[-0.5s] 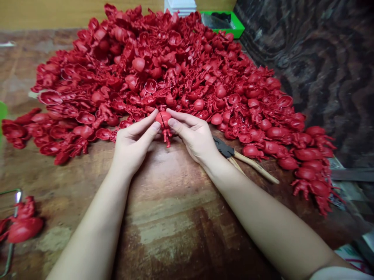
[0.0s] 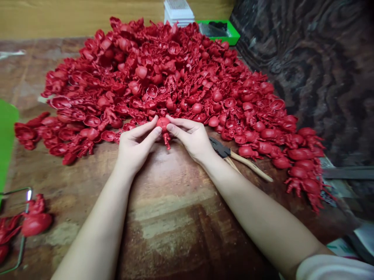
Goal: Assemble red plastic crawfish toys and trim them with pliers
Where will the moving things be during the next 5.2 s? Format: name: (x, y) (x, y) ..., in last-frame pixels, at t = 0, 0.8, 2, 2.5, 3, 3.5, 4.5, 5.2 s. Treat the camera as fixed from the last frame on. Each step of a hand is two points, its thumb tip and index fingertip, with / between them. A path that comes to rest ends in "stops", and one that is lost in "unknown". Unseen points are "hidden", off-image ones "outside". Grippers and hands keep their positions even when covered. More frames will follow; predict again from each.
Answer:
red plastic toy figure: (164, 129) (163, 131) (156, 149) (156, 122) (169, 129) (162, 137) (173, 131) (174, 134)
left hand: (164, 129)/(160, 118) (163, 132)/(159, 127) (151, 121)/(142, 147) (164, 129)/(156, 122) (176, 144)/(156, 111) (182, 137)/(173, 144) (176, 143)/(174, 127) (176, 145)/(175, 134)
right hand: (168, 125)/(162, 118) (158, 138)/(155, 124) (164, 138)/(162, 144) (173, 116)/(169, 128) (171, 124)/(169, 118) (162, 138)/(161, 135) (187, 116)/(175, 124) (170, 134)/(163, 134)

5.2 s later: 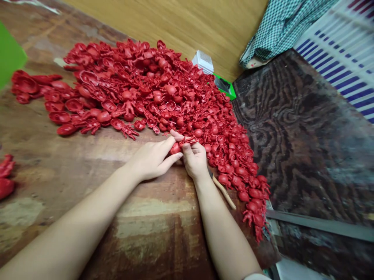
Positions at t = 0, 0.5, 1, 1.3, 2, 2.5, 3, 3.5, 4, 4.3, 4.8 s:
red plastic toy figure: (181, 145) (179, 145) (174, 148) (174, 146) (180, 139) (202, 204) outside hidden hidden hidden hidden
pliers with tan handles: (216, 182) (216, 182) (216, 182) (216, 182) (210, 177) (212, 206) outside hidden hidden hidden hidden
left hand: (179, 155)/(179, 145) (184, 157)/(167, 131) (191, 153)/(185, 148) (191, 154)/(184, 145) (183, 136)/(173, 150) (225, 174)/(185, 202) unknown
right hand: (183, 143)/(173, 142) (178, 143)/(172, 142) (172, 147)/(167, 151) (172, 145)/(166, 148) (221, 179)/(215, 171) (216, 204)/(215, 202) unknown

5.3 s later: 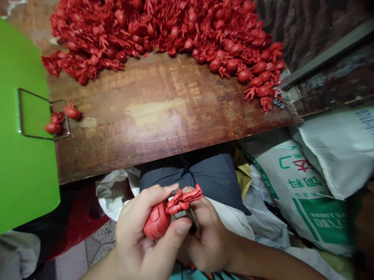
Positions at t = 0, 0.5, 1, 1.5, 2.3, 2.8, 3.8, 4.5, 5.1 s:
red plastic toy figure: (169, 210) (175, 208) (169, 182) (142, 179) (137, 177) (138, 195) (155, 191) (158, 183) (190, 191)
pliers with tan handles: (192, 220) (190, 221) (186, 206) (196, 186) (193, 183) (196, 182) (199, 181) (200, 182) (199, 192)
left hand: (184, 220)/(176, 192) (182, 207)/(178, 191) (170, 184)/(170, 176) (124, 165)/(157, 169) (146, 175)/(143, 179) (145, 186)/(140, 194) (167, 182)/(159, 189) (170, 175)/(163, 185) (170, 171)/(179, 204)
right hand: (172, 228)/(174, 216) (183, 228)/(178, 214) (179, 211)/(177, 203) (201, 183)/(183, 195) (196, 184)/(181, 194) (198, 184)/(183, 194) (202, 181)/(187, 193) (204, 183)/(188, 195) (209, 187)/(186, 201)

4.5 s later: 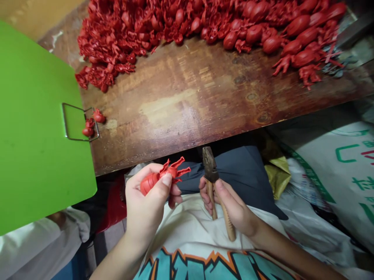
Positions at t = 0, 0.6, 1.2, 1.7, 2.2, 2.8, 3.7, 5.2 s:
red plastic toy figure: (162, 177) (194, 186) (187, 182) (185, 185) (190, 186) (193, 184) (172, 165) (156, 201)
pliers with tan handles: (213, 177) (211, 187) (216, 184) (261, 186) (256, 180) (261, 178) (238, 180) (194, 207)
left hand: (172, 170)/(168, 179) (168, 166)/(185, 198) (175, 156)/(165, 192) (182, 168)/(170, 198) (188, 170)/(173, 197) (201, 195)/(210, 179) (183, 165)/(181, 162) (165, 228)/(171, 191)
right hand: (215, 178)/(200, 189) (220, 182)/(198, 195) (233, 181)/(201, 192) (292, 192)/(235, 195) (287, 185)/(236, 194) (290, 182)/(239, 189) (246, 183)/(220, 174) (207, 210)/(207, 209)

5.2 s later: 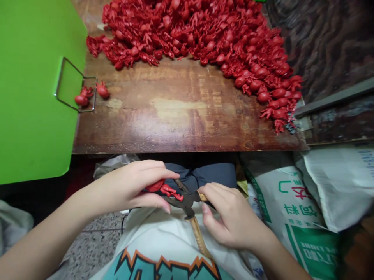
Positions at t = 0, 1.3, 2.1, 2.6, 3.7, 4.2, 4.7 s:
red plastic toy figure: (162, 187) (175, 182) (173, 170) (172, 165) (141, 118) (134, 139) (189, 123)
pliers with tan handles: (190, 202) (193, 201) (194, 193) (193, 190) (226, 115) (205, 101) (208, 80)
left hand: (169, 215)/(179, 181) (184, 198)/(181, 183) (178, 165)/(174, 173) (175, 150)/(169, 166) (143, 130)/(142, 112) (140, 142)/(147, 139) unknown
right hand: (203, 206)/(202, 206) (197, 213)/(197, 207) (196, 202)/(195, 193) (196, 197)/(192, 197) (221, 123)/(224, 122) (208, 107)/(210, 103) (191, 121)/(189, 105)

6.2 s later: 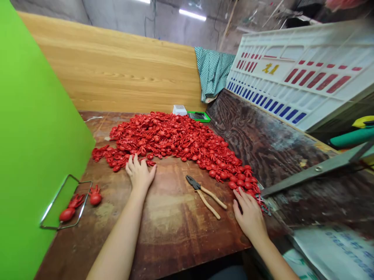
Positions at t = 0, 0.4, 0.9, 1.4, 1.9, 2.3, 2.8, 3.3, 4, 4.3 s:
red plastic toy half shell: (149, 163) (155, 162) (156, 162) (157, 163) (160, 164) (163, 165) (164, 168) stops
red plastic toy half with domed head: hidden hidden hidden (171, 152) (170, 159) (168, 165) stops
left hand: (155, 166)/(147, 162) (162, 165)/(156, 158) (162, 170)/(153, 156) (163, 168)/(154, 155) (167, 169)/(160, 156) (166, 167)/(161, 157) (166, 166)/(163, 161) stops
right hand: (235, 202)/(234, 191) (211, 183)/(210, 179) (172, 154)/(174, 155) (173, 151)/(176, 151) (169, 160)/(171, 157) (167, 163)/(168, 161) stops

